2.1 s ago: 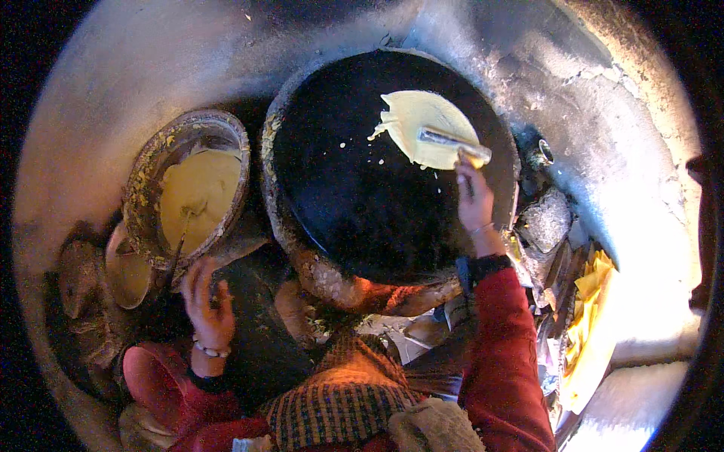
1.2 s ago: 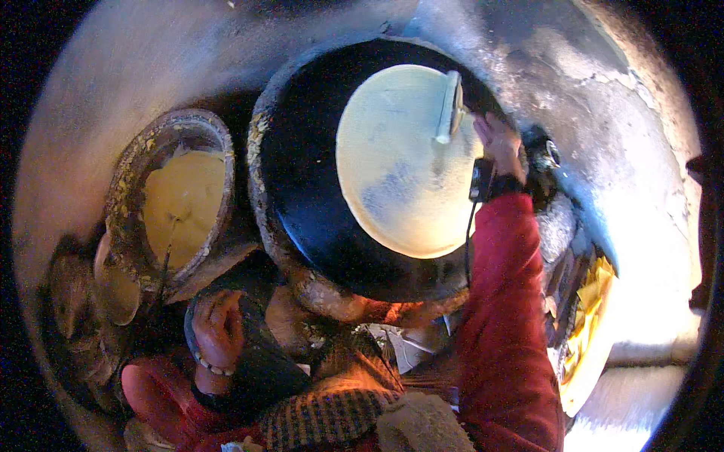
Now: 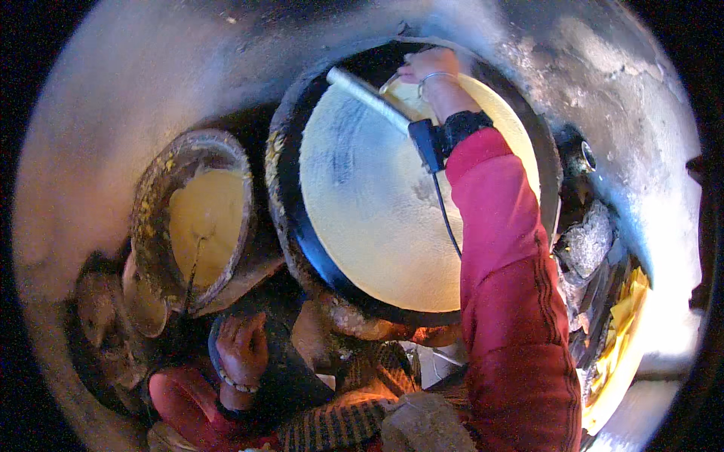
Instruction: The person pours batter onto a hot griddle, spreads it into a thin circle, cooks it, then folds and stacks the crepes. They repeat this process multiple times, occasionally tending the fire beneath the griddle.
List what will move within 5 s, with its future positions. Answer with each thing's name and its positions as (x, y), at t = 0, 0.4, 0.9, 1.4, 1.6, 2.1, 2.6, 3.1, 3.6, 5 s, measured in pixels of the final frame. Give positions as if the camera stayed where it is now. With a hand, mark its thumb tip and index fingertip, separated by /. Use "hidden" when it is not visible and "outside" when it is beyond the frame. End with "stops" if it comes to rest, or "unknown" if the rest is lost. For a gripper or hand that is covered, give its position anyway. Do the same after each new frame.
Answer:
T-shaped batter spreader: (371, 99) (501, 112) (533, 227) (450, 271) (356, 294) (358, 103) (562, 100) (422, 255) (567, 230) (527, 227)
left hand: (257, 326)/(260, 317) (271, 326)/(275, 316) (272, 334)/(277, 323) (268, 347)/(273, 333) (266, 351)/(271, 338) (265, 354)/(268, 341) (256, 348)/(257, 336) (251, 335)/(251, 325) (242, 323)/(243, 313) (253, 310)/(253, 298)
right hand: (400, 53)/(405, 59) (546, 141)/(542, 131) (510, 270)/(516, 256) (420, 310)/(410, 288) (360, 253)/(358, 239) (379, 57)/(388, 57) (585, 91)/(605, 99) (514, 227)/(507, 223) (591, 247)/(585, 247) (561, 250)/(556, 249)

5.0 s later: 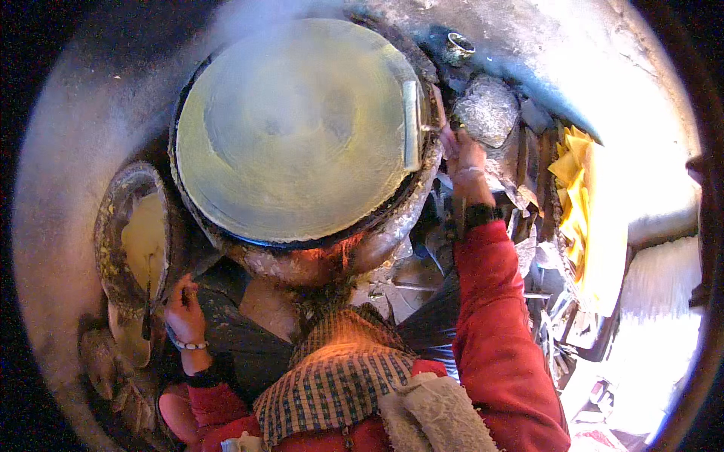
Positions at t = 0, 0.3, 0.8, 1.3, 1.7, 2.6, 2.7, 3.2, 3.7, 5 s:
T-shaped batter spreader: (414, 125) (419, 117) (376, 198) (397, 57) (400, 59) (331, 84) (354, 94) (361, 41) (240, 106) (179, 149)
left hand: (189, 284)/(187, 275) (189, 283)/(187, 274) (191, 284)/(189, 273) (191, 287)/(189, 281) (191, 289)/(190, 280) (192, 296)/(190, 287) (191, 297)/(189, 288) (188, 298)/(186, 288) (187, 303)/(184, 292) (177, 310)/(172, 300)
right hand: (462, 132)/(455, 134) (459, 120)/(457, 123) (426, 159)/(421, 159) (446, 38)/(443, 36) (436, 38)/(439, 36) (364, 99)/(370, 93) (390, 73)/(400, 68) (396, 48)/(394, 35) (338, 51)/(345, 47) (198, 172)/(201, 165)

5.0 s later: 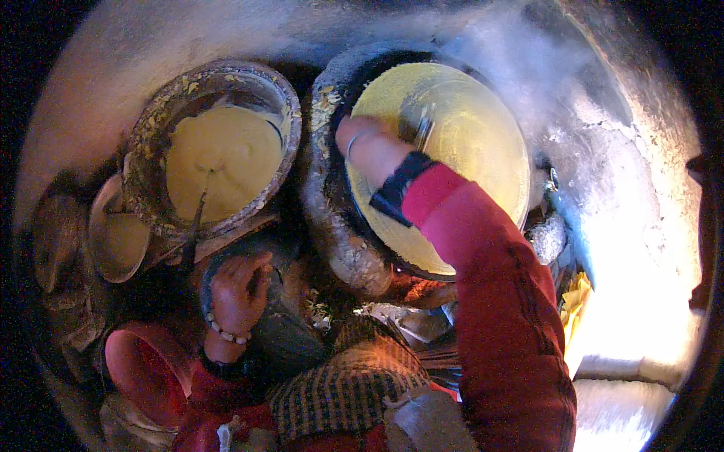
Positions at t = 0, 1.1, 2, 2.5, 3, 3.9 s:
T-shaped batter spreader: (421, 133) (443, 127) (358, 113) (248, 167) (264, 173) hidden
left hand: (263, 268)/(268, 255) (273, 266)/(280, 253) (279, 266)/(283, 253) (279, 270)/(281, 255) (291, 257)/(294, 245) (470, 300)/(473, 290)
right hand: (350, 142)/(349, 135) (484, 129)/(482, 128) (426, 108)/(426, 105) (268, 147)/(280, 135) (371, 297)/(374, 291) (501, 393)/(502, 391)

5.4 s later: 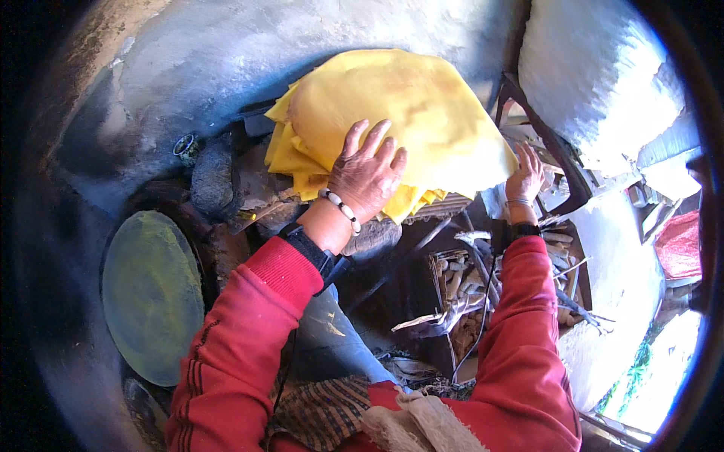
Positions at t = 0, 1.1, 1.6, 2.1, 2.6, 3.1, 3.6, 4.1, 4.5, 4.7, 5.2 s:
large round cooked yellow crepe: (402, 119) (386, 29) (330, 98) (313, 48) (143, 173) (116, 253) (145, 306) (156, 303) stops
left hand: (396, 166)/(403, 152) (251, 51)/(246, 49) (193, 100)/(193, 92) (159, 113)/(157, 107) (45, 302)/(42, 286) (63, 331)/(60, 324) (127, 373)/(119, 369) (211, 399)/(199, 392) (263, 408)/(259, 400) (257, 398)/(254, 390) (252, 400)/(249, 394)
right hand: (519, 163)/(519, 144) outside (497, 130)/(490, 99) outside unknown

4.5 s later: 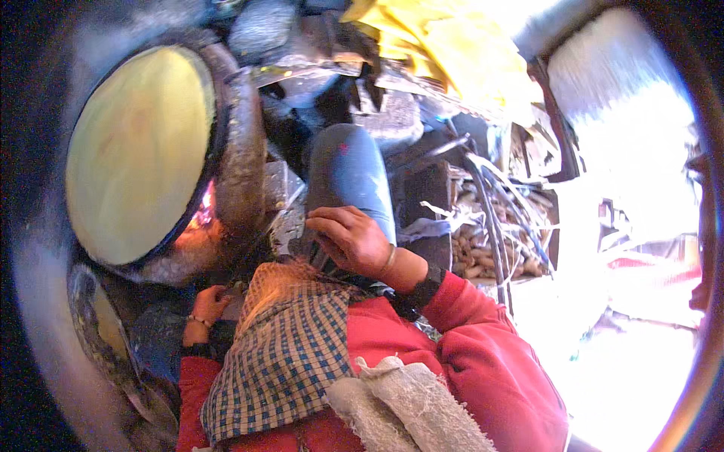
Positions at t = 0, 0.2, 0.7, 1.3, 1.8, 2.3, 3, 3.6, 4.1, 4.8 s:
handful of dried corn cobs: hidden hidden hidden hidden (479, 250) (478, 252) (456, 250) (299, 206) (216, 251) (221, 229)
left hand: (230, 293)/(226, 284) (224, 280)/(222, 271) (217, 285)/(213, 278) (236, 293)/(231, 285) (231, 290)/(230, 280) (229, 294)/(229, 284) (244, 282)/(241, 272) (226, 256)/(235, 245) (224, 253)/(222, 238) (215, 226)/(211, 215)
right hand: (326, 233)/(317, 218) (408, 232)/(413, 220) (456, 268)/(461, 263) (460, 264)/(479, 243) (466, 273)/(473, 243) (473, 269)/(467, 252) (458, 261)/(456, 239) (300, 181)/(282, 166) (201, 222)/(201, 230) (233, 249)/(243, 245)

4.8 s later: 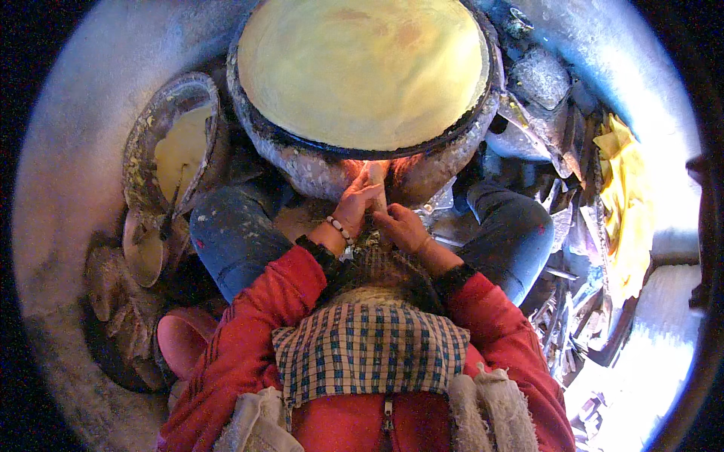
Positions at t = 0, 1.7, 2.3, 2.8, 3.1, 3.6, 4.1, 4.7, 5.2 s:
left hand: (377, 184)/(377, 169) (327, 202)/(329, 193) (208, 204)/(204, 191) (206, 202)/(205, 191) (210, 202)/(210, 194) (211, 203)/(212, 197) (218, 209)/(216, 203) (218, 213)/(217, 207) (215, 217)/(215, 213)
right hand: (375, 216)/(381, 218) (409, 221)/(409, 212) (400, 225)/(406, 218) (449, 204)/(452, 198) (618, 166)/(626, 170) (601, 153)/(616, 160) (597, 149)/(613, 161) (486, 48)/(486, 43) (477, 42)/(490, 43)

